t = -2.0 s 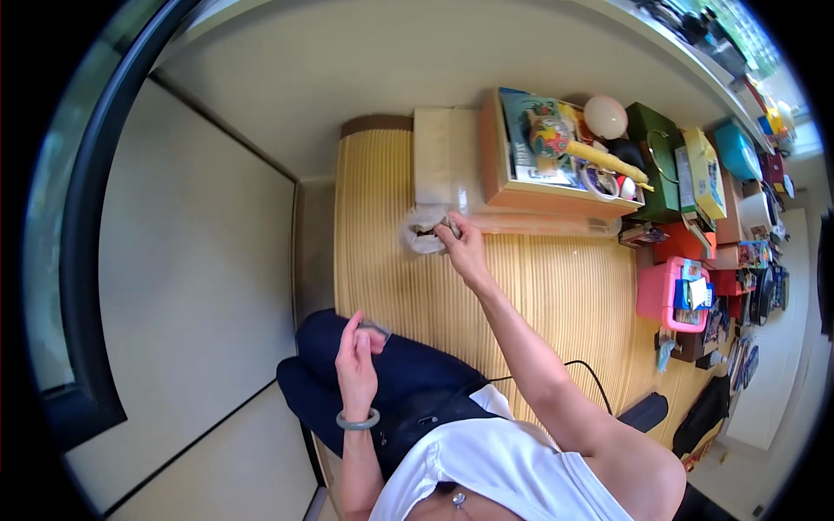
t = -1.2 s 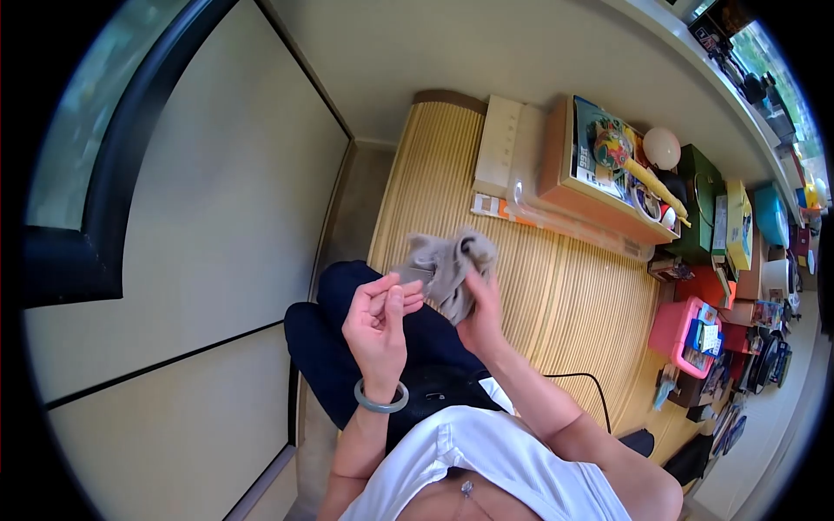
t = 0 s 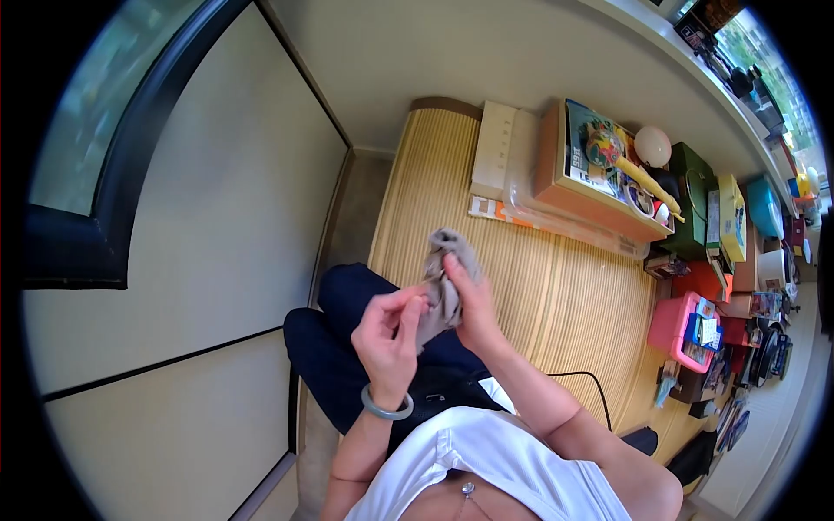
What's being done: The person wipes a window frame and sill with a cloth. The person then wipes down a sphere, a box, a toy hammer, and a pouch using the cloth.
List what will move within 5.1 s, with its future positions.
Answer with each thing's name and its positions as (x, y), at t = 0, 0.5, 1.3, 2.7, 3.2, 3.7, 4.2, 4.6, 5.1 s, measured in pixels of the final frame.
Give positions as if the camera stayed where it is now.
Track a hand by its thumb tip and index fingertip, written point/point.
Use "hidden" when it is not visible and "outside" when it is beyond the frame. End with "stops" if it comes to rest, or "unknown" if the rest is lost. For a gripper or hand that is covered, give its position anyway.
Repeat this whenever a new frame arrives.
grey cloth: (444, 280) (452, 272) (416, 285) (453, 264) (453, 262) (439, 256) (410, 273) (425, 271) (479, 153)
left hand: (414, 301)/(414, 295) (417, 307)/(409, 293) (409, 304)/(406, 304) (353, 269)/(345, 252) (404, 288)/(409, 279) (419, 302)/(423, 290) (437, 290)/(433, 278) (439, 280)/(396, 239) (476, 169)/(478, 142)
right hand: (450, 261)/(436, 254) (432, 288)/(434, 265) (423, 309)/(423, 281) (451, 269)/(460, 246) (450, 277)/(461, 248) (452, 244)/(440, 235) (460, 269)/(454, 263) (606, 180)/(611, 175) (548, 234)/(552, 232)

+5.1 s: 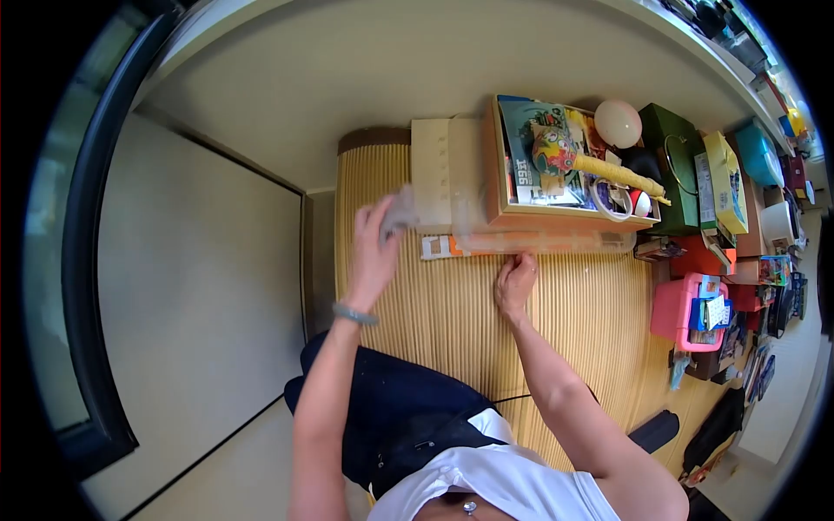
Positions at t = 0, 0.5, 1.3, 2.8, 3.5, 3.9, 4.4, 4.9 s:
grey cloth: (399, 212) (426, 120) (422, 121) (467, 125) (465, 252) (455, 132) (470, 152) (483, 257)
left hand: (401, 232)/(394, 199) (430, 142)/(442, 125) (427, 151)/(438, 133) (454, 137)/(473, 132) (471, 227)/(479, 223) (468, 121)/(466, 114) (466, 160)/(469, 150) (477, 238)/(483, 227)

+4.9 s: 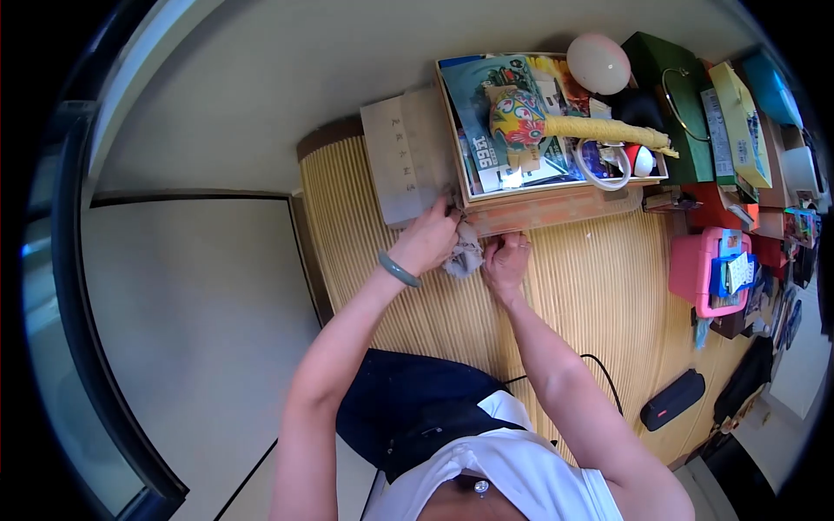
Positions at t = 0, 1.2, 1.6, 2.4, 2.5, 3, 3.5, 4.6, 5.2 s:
grey cloth: (461, 251) (591, 205) (459, 240) (506, 222) (451, 232) (409, 278) (456, 236) (417, 105) (448, 278)
left hand: (451, 232)/(456, 217) (449, 254)/(442, 238) (446, 257)/(446, 239) (441, 270)/(439, 232) (441, 269)/(441, 233) (412, 277)/(411, 256) (451, 254)/(451, 239) (419, 134)/(422, 114) (432, 273)/(447, 265)
right hand: (497, 242)/(502, 234) (577, 218)/(585, 198) (462, 250)/(465, 222) (504, 238)/(504, 224) (469, 245)/(469, 226) (433, 288)/(416, 277) (496, 243)/(480, 238) (495, 262)/(499, 251) (495, 265)/(501, 253)

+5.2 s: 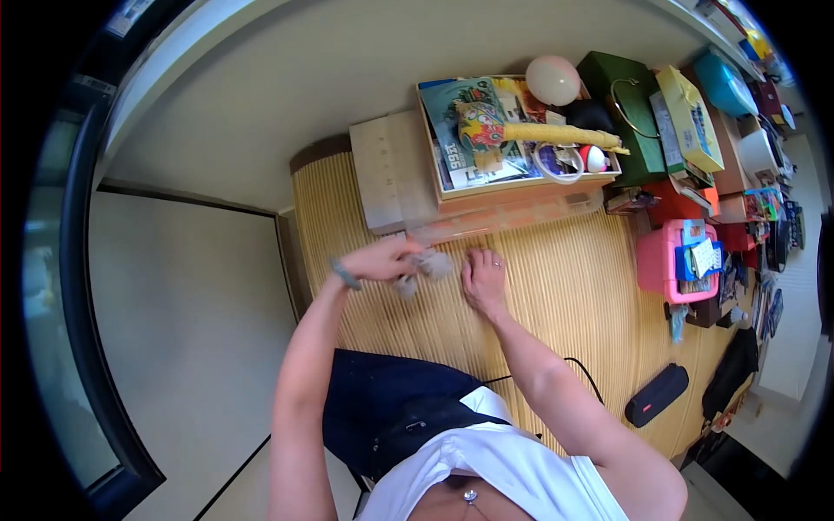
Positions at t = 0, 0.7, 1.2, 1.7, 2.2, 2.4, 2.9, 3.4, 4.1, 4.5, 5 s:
grey cloth: (425, 268) (588, 206) (426, 238) (468, 231) (393, 363) (392, 356) (405, 356) (334, 328) (348, 347) (348, 358) (356, 354)
left hand: (410, 264)/(424, 257) (434, 347)/(441, 326) (381, 382)/(388, 367) (371, 388)/(374, 371) (371, 356)/(367, 346) (361, 353)/(361, 346) (403, 375)/(397, 349) (323, 335)/(315, 319) (347, 343)/(339, 333) (345, 352)/(336, 343) (356, 348)/(349, 340)
right hand: (468, 263)/(473, 252) (586, 209)/(605, 192) (443, 255)/(445, 226) (466, 246)/(470, 227) (388, 365)/(378, 343) (401, 349)/(392, 333) (408, 354)/(397, 360) (504, 291)/(497, 284) (659, 246)/(662, 244) (695, 167)/(704, 172) (680, 168)/(688, 166)

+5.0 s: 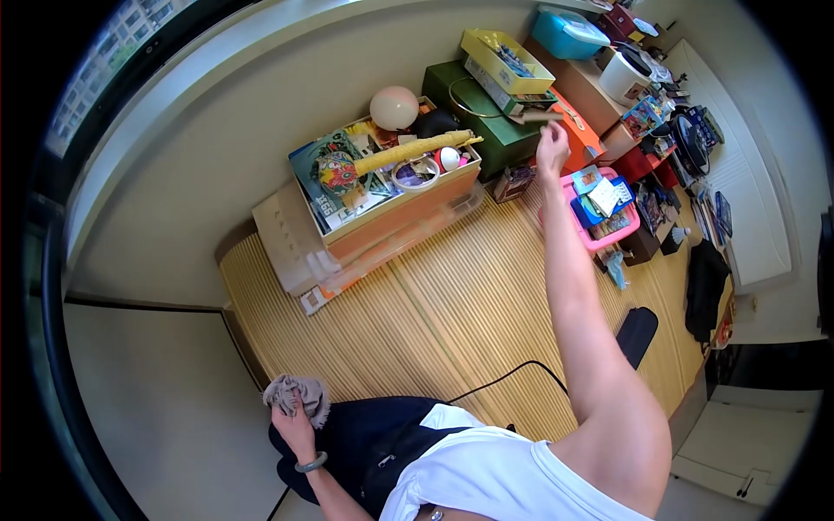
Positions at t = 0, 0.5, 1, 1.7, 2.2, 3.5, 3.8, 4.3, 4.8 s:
grey cloth: (298, 397) (302, 401) (315, 399) (367, 373) (369, 373) (347, 389) stops
small dark printed box: (513, 182) (511, 180) (498, 225) (384, 343) (384, 348) (522, 186) (508, 180) stops
left hand: (295, 391)/(290, 388) (299, 397)/(293, 392) (317, 387)/(298, 378) (375, 378)/(356, 350) (378, 369)/(366, 354) (329, 367)/(329, 360) stops
right hand: (540, 128)/(549, 122) (515, 190)/(526, 165) (502, 226)/(503, 209) (392, 355)/(393, 325) (387, 344)/(382, 330) (510, 175)/(535, 174) (502, 176)/(527, 170) (580, 234)/(584, 252) (592, 240)/(585, 237)

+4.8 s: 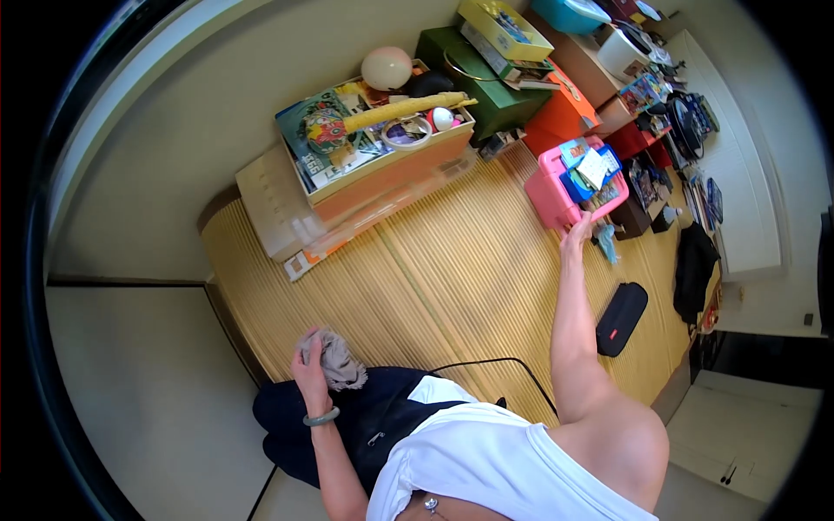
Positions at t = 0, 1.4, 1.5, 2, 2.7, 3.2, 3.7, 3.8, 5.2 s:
grey cloth: (335, 358) (329, 363) (329, 364) (316, 363) (266, 367) (278, 382) (237, 426) (255, 412) (318, 408)
colorful toy hammer with yellow handle: (369, 117) (369, 117) (369, 117) (336, 127) (317, 360) (328, 353) (327, 380) (321, 383) (320, 326)
left hand: (316, 338)/(317, 329) (309, 344)/(310, 336) (308, 344)/(309, 336) (293, 347)/(295, 337) (263, 373)/(227, 353) (283, 389)/(267, 371) (253, 419)/(235, 402) (267, 415)/(251, 402) (307, 412)/(314, 403)
right hand: (585, 210)/(578, 207) (412, 163)/(424, 144) (391, 139)/(398, 114) (337, 148)/(334, 131) (295, 352)/(284, 350) (315, 373)/(316, 370) (302, 400)/(304, 382) (301, 409)/(299, 386) (298, 320)/(300, 335)

